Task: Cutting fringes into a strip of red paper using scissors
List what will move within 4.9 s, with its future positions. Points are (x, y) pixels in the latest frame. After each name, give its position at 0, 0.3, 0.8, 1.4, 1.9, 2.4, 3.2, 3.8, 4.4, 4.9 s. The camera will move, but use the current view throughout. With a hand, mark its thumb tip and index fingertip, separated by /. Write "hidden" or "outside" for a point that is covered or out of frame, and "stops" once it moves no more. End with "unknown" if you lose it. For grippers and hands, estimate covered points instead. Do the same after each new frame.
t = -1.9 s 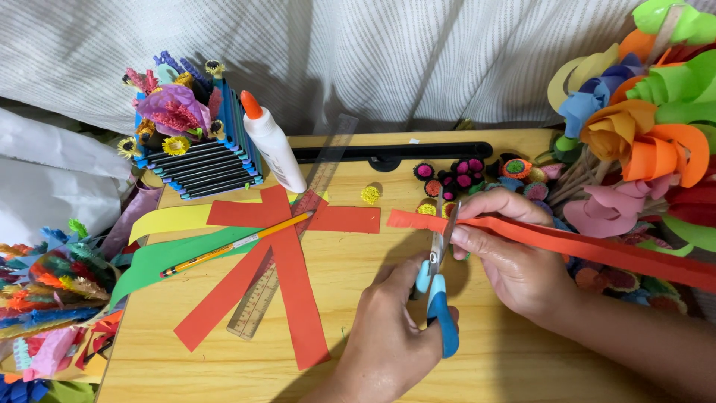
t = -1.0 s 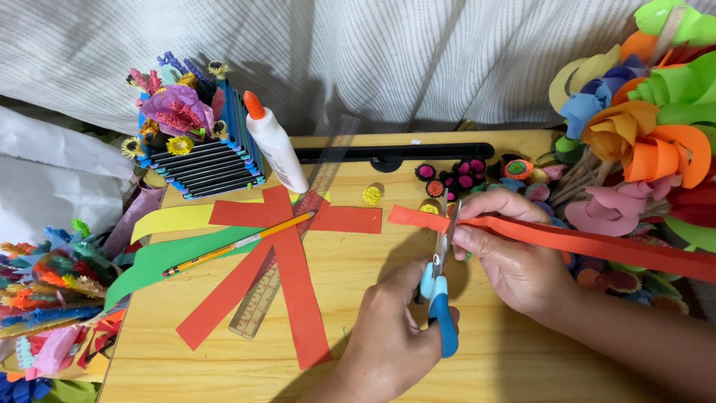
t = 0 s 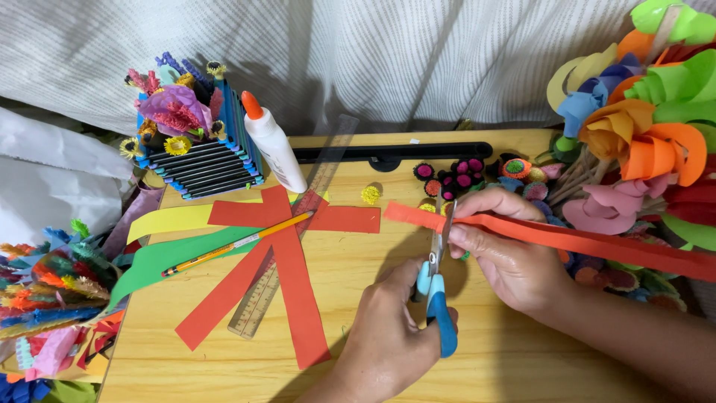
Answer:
left hand: (450, 312)/(440, 269) (445, 311)/(432, 302) (451, 315)/(444, 273) (450, 313)/(444, 275) (445, 313)/(439, 274) (441, 310)/(430, 300) (450, 313)/(443, 288) (444, 311)/(435, 293) stops

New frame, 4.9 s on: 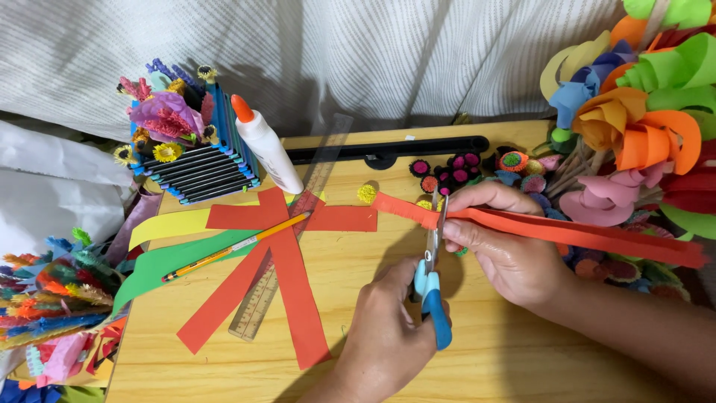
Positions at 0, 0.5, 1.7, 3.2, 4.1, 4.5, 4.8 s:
left hand: (436, 305)/(430, 292) (441, 306)/(436, 281) (430, 305)/(432, 289) (431, 304)/(425, 297) (436, 310)/(428, 290) (437, 314)/(439, 268) (426, 309)/(420, 301)

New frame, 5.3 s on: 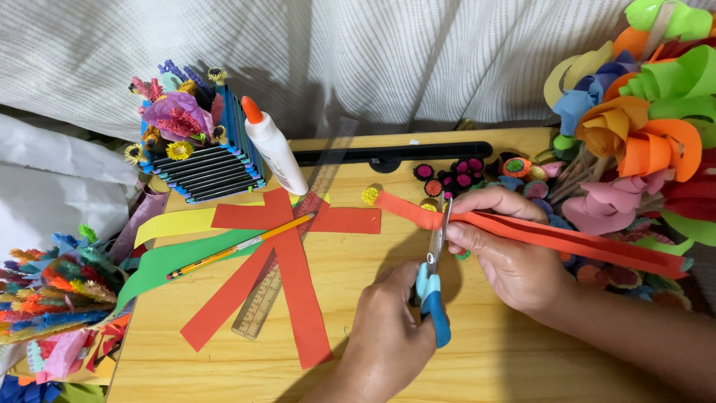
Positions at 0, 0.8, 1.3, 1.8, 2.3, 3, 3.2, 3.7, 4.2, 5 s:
long folded red paper strip: (529, 233) (523, 232) (523, 230) (522, 230) (547, 215) (516, 266) (482, 298) (385, 319) (412, 326) (413, 321)
blue-handled scissors: (431, 268) (433, 270) (433, 269) (433, 270) (402, 258) (407, 322) stops
left hand: (430, 311)/(423, 304) (441, 312)/(440, 274) (440, 312)/(438, 280) (442, 311)/(441, 277) (394, 306)/(393, 264) (378, 338)/(385, 303) (367, 274)/(362, 297) (365, 235)/(371, 249) (409, 258)/(407, 279) (417, 267)/(414, 269)
right hand: (451, 234)/(454, 212) (452, 236)/(454, 213) (453, 235)/(455, 215) (453, 235)/(456, 211) (473, 205)/(473, 187) (441, 262)/(437, 235) (426, 302)/(414, 240) (433, 303)/(397, 299) (429, 273)/(425, 275) (425, 266)/(419, 269)

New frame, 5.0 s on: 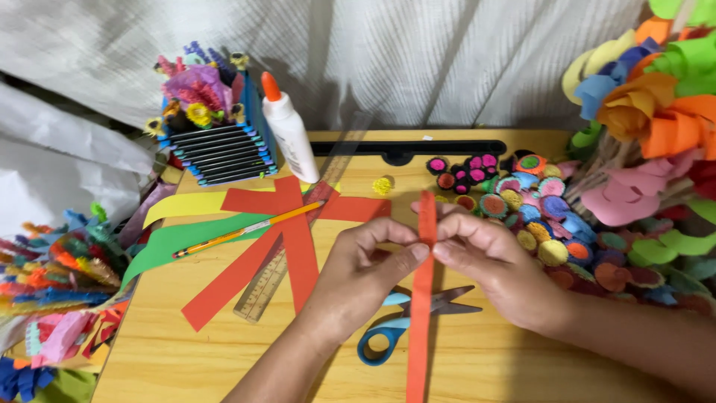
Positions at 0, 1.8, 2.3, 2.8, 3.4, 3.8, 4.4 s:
left hand: (427, 248)/(424, 251) (415, 206)/(410, 211) (417, 243)/(417, 240) (413, 239)/(415, 243) (416, 242)/(420, 244) (417, 246)/(421, 249) (421, 245)/(431, 251)

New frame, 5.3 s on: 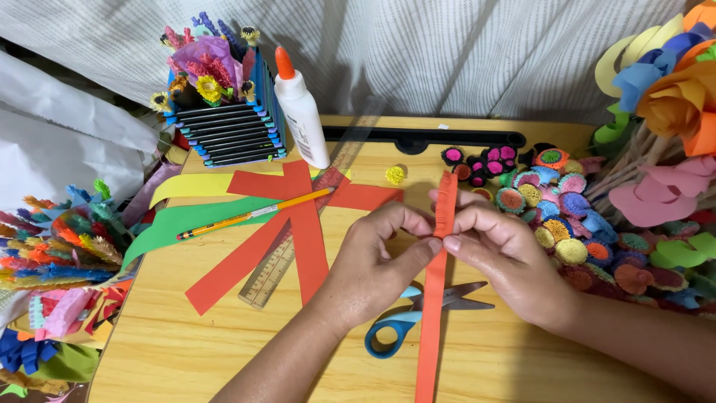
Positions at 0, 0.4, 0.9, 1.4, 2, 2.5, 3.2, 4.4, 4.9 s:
long folded red paper strip: (432, 300) (432, 299) (437, 299) (438, 300) (435, 299) (442, 299) (447, 300) (458, 300) (447, 308)

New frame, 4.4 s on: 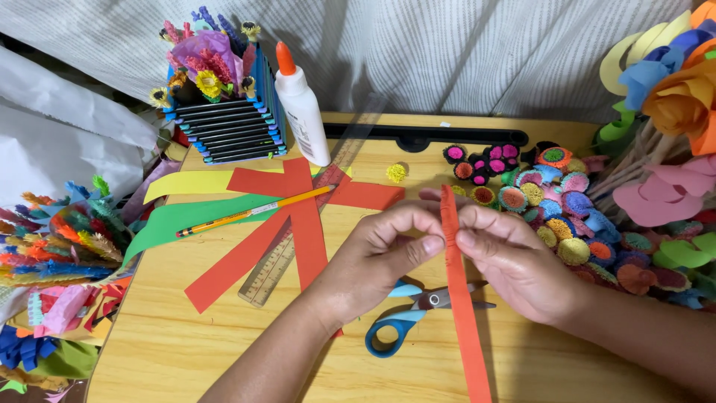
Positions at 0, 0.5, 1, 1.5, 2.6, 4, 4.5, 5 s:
long folded red paper strip: (460, 300) (448, 308) (448, 305) (451, 259) (566, 214) (604, 208) (641, 198) (609, 202)
blue-handled scissors: (425, 302) (425, 302) (425, 302) (425, 302) (425, 303) (477, 319) (478, 272) (471, 256)
left hand: (444, 240)/(447, 245) (444, 241)/(440, 247) (445, 241)/(438, 250) (424, 218)/(420, 223) (397, 316)/(404, 287) (449, 384)/(466, 312) (495, 326)/(487, 270) (469, 305)/(472, 268)
right hand: (460, 237)/(439, 235) (454, 243)/(442, 241) (456, 241)/(442, 241) (465, 230)/(441, 230) (499, 201)/(489, 185) (516, 191)/(510, 174) (548, 171)/(549, 151) (533, 182)/(536, 162)

